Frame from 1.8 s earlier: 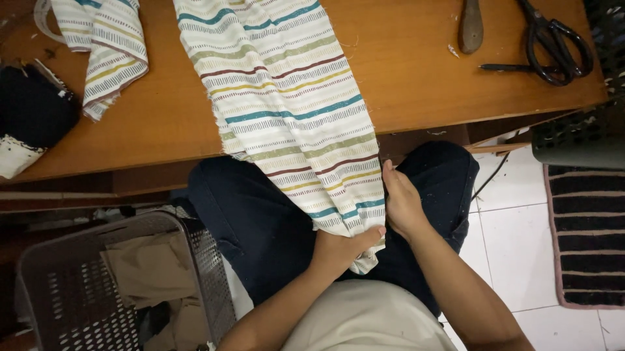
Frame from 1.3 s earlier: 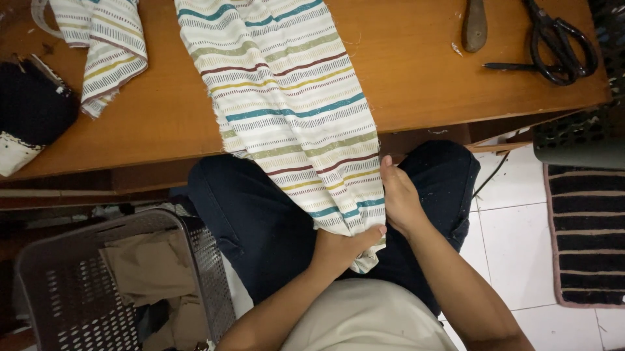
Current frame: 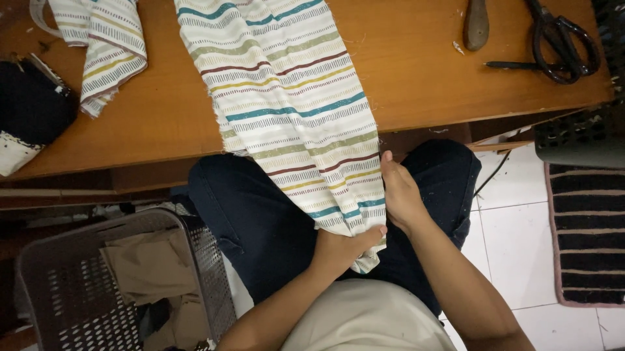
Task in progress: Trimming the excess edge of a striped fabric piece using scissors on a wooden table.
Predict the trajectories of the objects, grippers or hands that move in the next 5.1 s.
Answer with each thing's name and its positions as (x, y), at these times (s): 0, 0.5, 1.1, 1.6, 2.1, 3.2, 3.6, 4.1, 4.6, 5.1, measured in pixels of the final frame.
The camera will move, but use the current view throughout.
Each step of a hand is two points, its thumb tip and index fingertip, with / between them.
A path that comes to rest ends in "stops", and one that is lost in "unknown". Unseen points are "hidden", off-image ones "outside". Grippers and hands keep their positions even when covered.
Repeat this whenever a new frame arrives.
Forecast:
striped white fabric: (291, 112) (292, 112) (290, 113) (290, 113) (292, 116) (293, 95) (299, 108) (305, 110) (315, 119) (315, 120)
small black thread snips: hidden (385, 177) hidden hidden (386, 203) (403, 214) (400, 210) (400, 216) (406, 226) (402, 226)
left hand: (377, 222)/(366, 186) (378, 224)/(366, 189) (376, 225)/(363, 189) (379, 223)/(370, 193) (372, 220)/(364, 190) (375, 187)/(364, 163) (387, 199)/(374, 176) (394, 196)/(387, 209) (400, 205)/(384, 181) (404, 211)/(399, 200)
right hand: (385, 141)/(361, 178) (393, 146)/(373, 180) (388, 137)/(356, 163) (382, 129)/(365, 168) (370, 203)/(365, 200) (414, 209)/(386, 205) (408, 198)/(390, 214) (405, 202)/(389, 220) (411, 211)/(398, 230) (412, 209)/(391, 229)

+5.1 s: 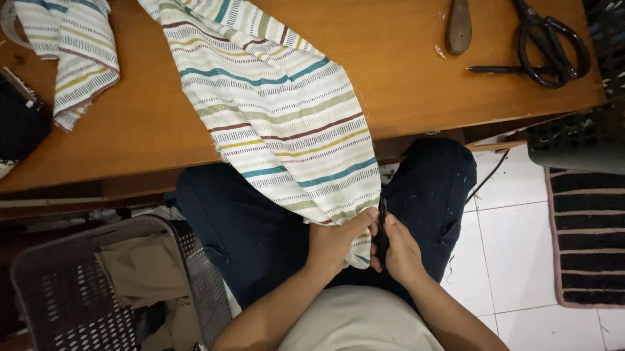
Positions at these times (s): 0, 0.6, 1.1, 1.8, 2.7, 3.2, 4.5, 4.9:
left hand: (378, 218)/(374, 207) (379, 220)/(362, 193) (382, 223)/(357, 193) (380, 220)/(357, 191) (379, 218)/(356, 192) (378, 221)/(353, 190) stops
right hand: (391, 214)/(372, 235) (394, 216)/(377, 237) (390, 214)/(375, 240) (388, 213)/(375, 239) (388, 208)/(372, 235) (390, 210)/(373, 231) (394, 200)/(372, 227) (390, 198)/(371, 227)

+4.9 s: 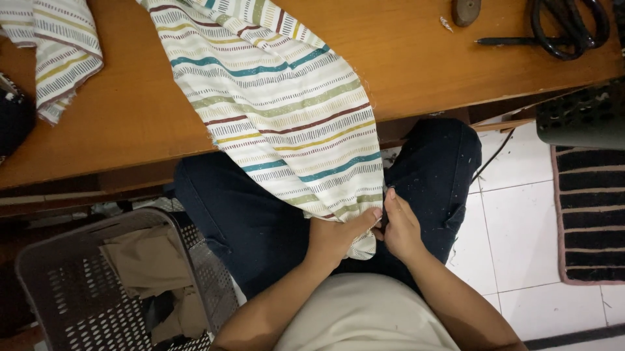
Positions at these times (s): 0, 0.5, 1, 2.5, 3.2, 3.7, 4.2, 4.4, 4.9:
small black thread snips: (385, 212) (383, 211) (382, 210) (382, 203) (383, 199) (385, 200) (383, 199) (382, 195) (379, 192)
right hand: (394, 188)/(376, 218) (395, 190)/(375, 215) (394, 185)/(366, 210) (391, 171)/(363, 204) (393, 174)/(374, 206) (400, 184)/(385, 209) (394, 175)/(379, 211) (394, 174)/(375, 210) (389, 169)/(370, 203)

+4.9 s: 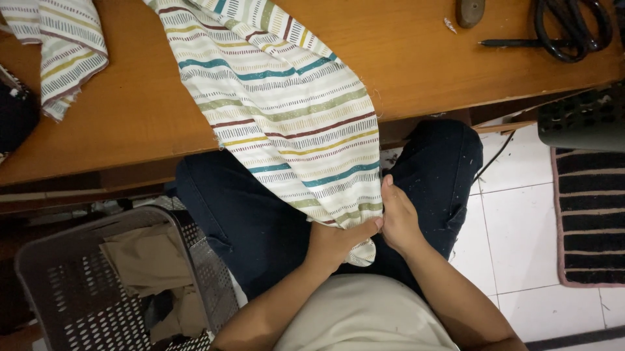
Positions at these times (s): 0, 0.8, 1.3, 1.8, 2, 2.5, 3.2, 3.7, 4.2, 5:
right hand: (392, 174)/(372, 207) (391, 178)/(378, 203) (394, 176)/(377, 192) (398, 177)/(374, 194) (395, 178)/(370, 197) (393, 167)/(361, 197) (397, 167)/(362, 189) (394, 175)/(374, 196) (384, 174)/(367, 193) (394, 163)/(371, 197)

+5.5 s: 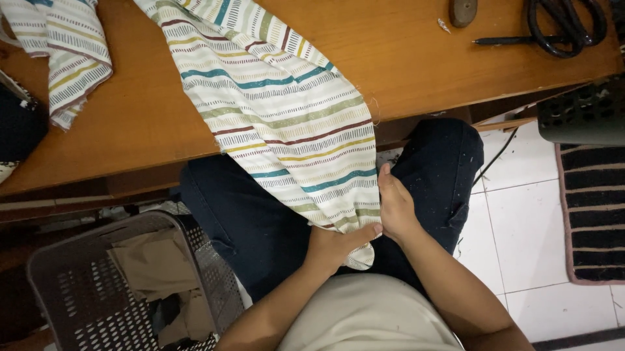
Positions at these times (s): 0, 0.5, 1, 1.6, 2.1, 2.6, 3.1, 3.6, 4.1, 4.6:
right hand: (394, 161)/(367, 197) (386, 151)/(356, 191) (394, 170)/(376, 194) (386, 178)/(372, 193) (390, 168)/(378, 185) (392, 156)/(369, 188) (386, 146)/(354, 179) (391, 159)/(371, 184) (386, 146)/(355, 178) (387, 156)/(369, 177)

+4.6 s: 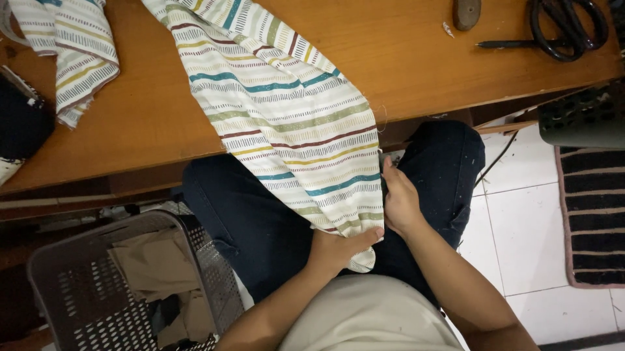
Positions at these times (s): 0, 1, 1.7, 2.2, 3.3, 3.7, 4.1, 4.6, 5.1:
small black thread snips: (383, 180) (384, 187) (382, 173) (380, 170) (380, 165) (378, 163) (376, 163) (378, 160) (376, 158)
left hand: (374, 228)/(363, 195) (379, 229)/(365, 199) (373, 230)/(358, 195) (374, 230)/(360, 195) (377, 229)/(354, 190) (373, 230)/(352, 188) (374, 232)/(356, 191) (375, 232)/(357, 192) (382, 235)/(351, 189)
right hand: (389, 160)/(371, 180) (393, 163)/(387, 188) (395, 144)/(371, 180) (388, 137)/(368, 182) (394, 137)/(374, 174) (385, 128)/(367, 172) (383, 128)/(362, 174) (390, 134)/(371, 168) (389, 131)/(367, 168)

